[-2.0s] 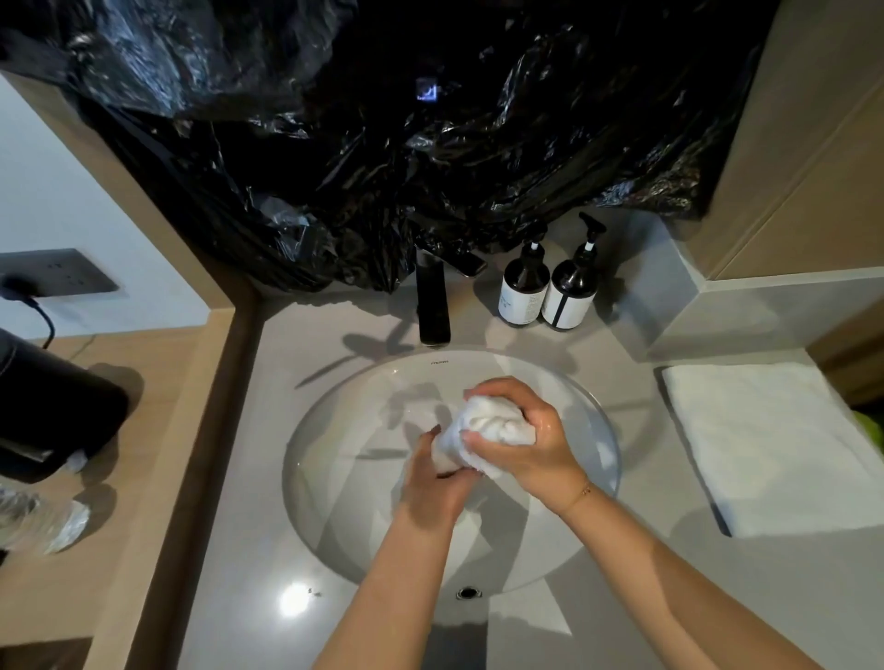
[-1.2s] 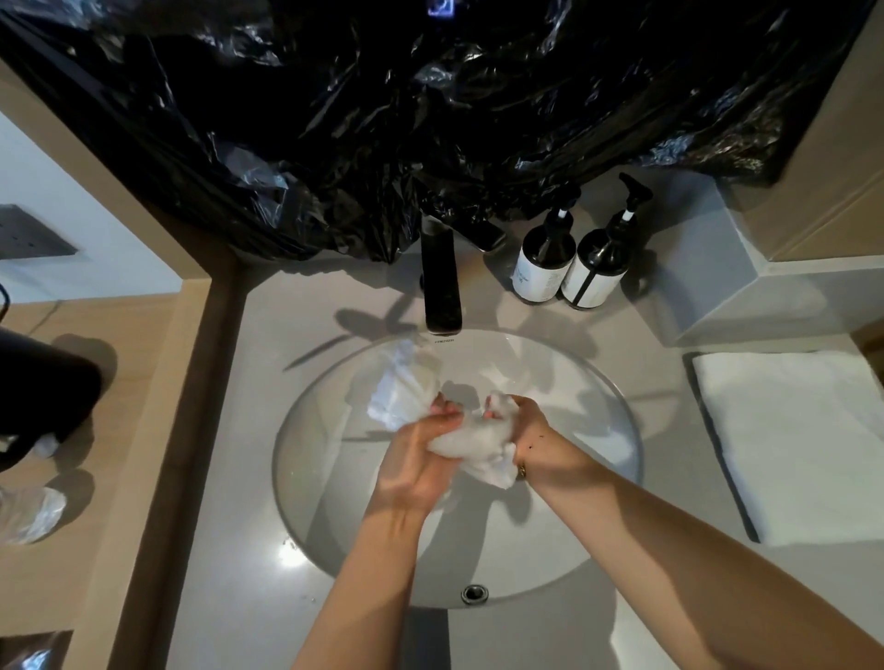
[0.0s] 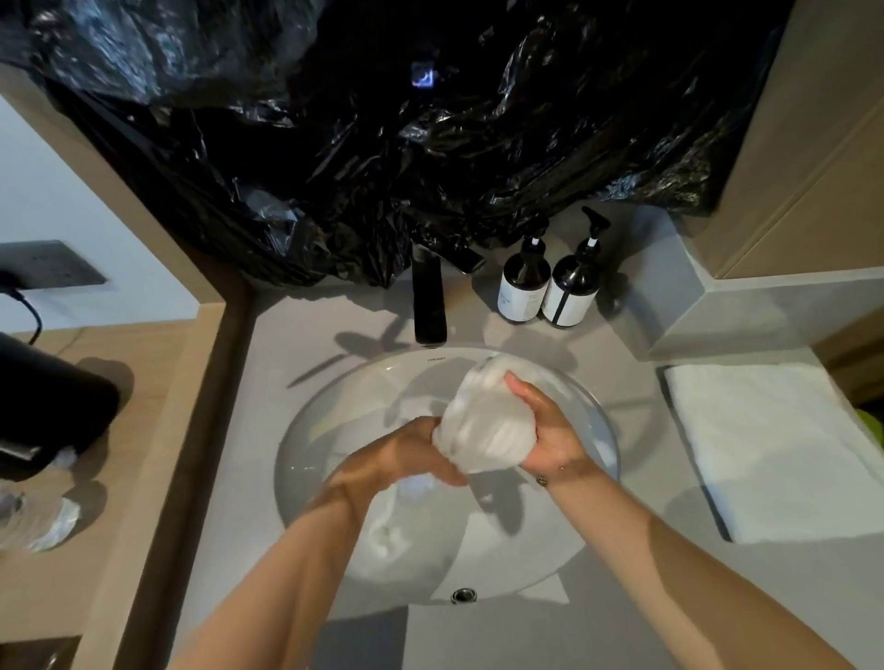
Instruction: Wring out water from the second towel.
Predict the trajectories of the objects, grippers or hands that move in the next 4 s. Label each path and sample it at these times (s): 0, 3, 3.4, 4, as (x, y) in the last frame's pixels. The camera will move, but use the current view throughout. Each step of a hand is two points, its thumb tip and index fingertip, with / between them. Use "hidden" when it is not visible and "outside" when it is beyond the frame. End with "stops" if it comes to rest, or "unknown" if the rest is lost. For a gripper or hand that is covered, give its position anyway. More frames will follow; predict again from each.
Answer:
wet white towel: (477, 428) (461, 429) (470, 433) (417, 402)
left hand: (467, 485)/(473, 450) (444, 386)/(451, 395) (472, 429)/(430, 399) (469, 406)/(455, 381)
right hand: (501, 374)/(473, 382) (472, 455)/(453, 456) (488, 483)/(518, 367) (515, 395)/(499, 405)

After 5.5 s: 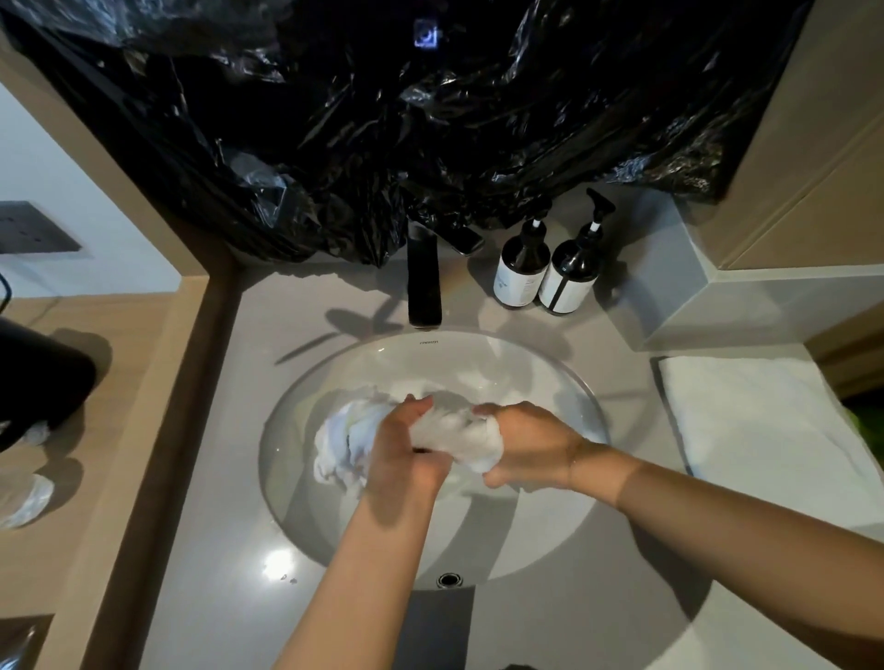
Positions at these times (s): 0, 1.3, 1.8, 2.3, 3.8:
wet white towel: (428, 431) (414, 447) (422, 446) (438, 444) (427, 411)
left hand: (441, 403)/(440, 391) (422, 413)/(414, 397) (432, 419)/(424, 395) (459, 487)/(477, 472) (472, 412)/(462, 387)

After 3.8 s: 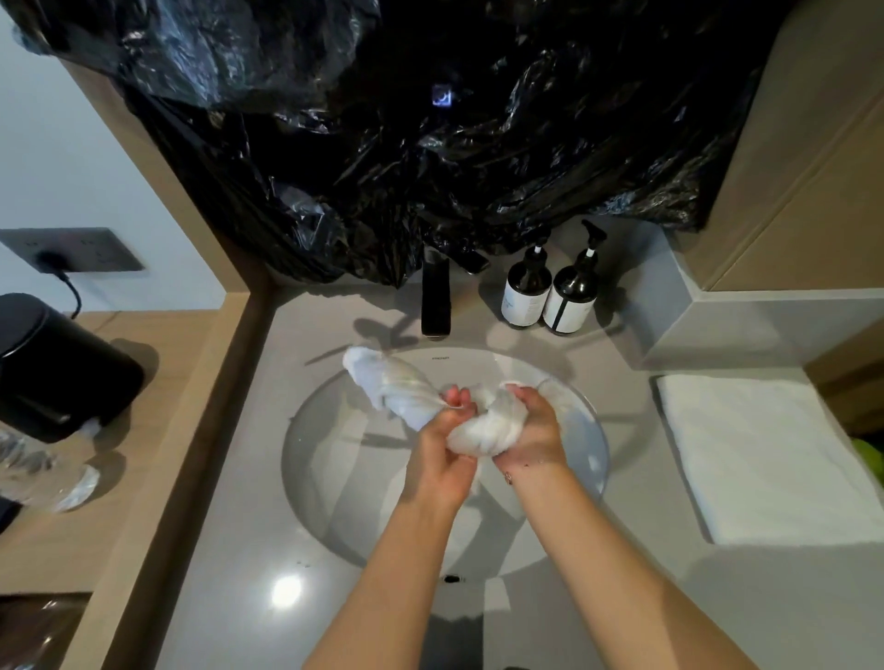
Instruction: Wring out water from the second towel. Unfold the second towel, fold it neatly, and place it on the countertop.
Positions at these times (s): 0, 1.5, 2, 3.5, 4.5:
wet white towel: (435, 412) (484, 424) (456, 449) (436, 449) (479, 351)
left hand: (475, 413)/(467, 392) (488, 406)/(494, 398) (456, 424)/(454, 404) (436, 393)/(455, 412) (489, 381)/(493, 373)
right hand: (494, 378)/(486, 389) (511, 440)/(498, 345) (511, 520)/(498, 522) (470, 525)/(460, 454) (533, 357)/(524, 401)

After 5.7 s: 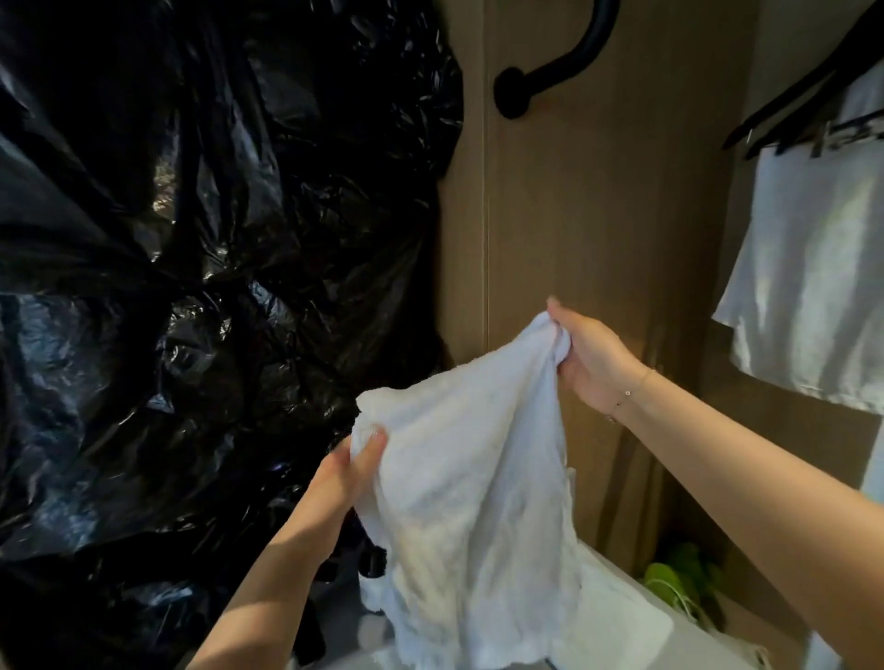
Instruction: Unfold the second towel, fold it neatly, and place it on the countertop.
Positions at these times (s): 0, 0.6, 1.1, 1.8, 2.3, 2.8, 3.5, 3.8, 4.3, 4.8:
wet white towel: (477, 504) (546, 497) (543, 552) (529, 555) (563, 507) (556, 499) (572, 565) outside outside outside
left hand: (391, 430)/(410, 436) (442, 452)/(475, 448) (472, 411)/(482, 419) (432, 445)/(433, 458) (419, 396)/(419, 380) (419, 353)/(415, 365) (429, 473)/(427, 472) outside (436, 654)/(438, 666) outside
right hand: (544, 301)/(525, 323) (591, 306)/(566, 330) (598, 466)/(598, 473) (622, 409)/(605, 373) (696, 347)/(688, 340) (703, 341)/(700, 350) (763, 520)/(746, 498) outside (694, 618)/(693, 637) (629, 638)/(621, 606)

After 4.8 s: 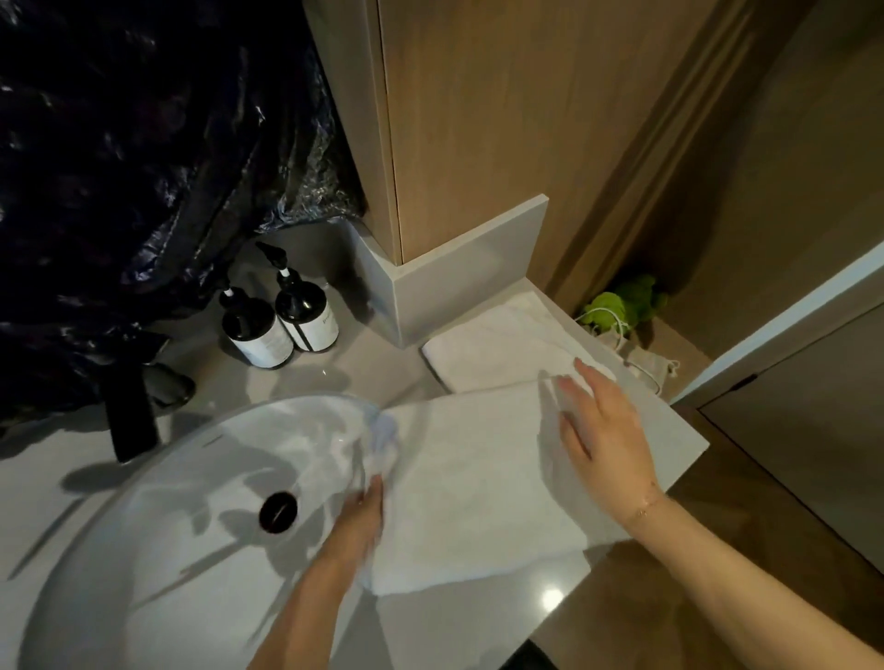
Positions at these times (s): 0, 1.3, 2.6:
wet white towel: (477, 483) (544, 462) (506, 370)
left hand: (380, 473)/(389, 490) (547, 492)/(532, 437) (484, 378)/(427, 359)
right hand: (561, 409)/(562, 373) (597, 451)/(606, 424) (556, 335)/(562, 309)

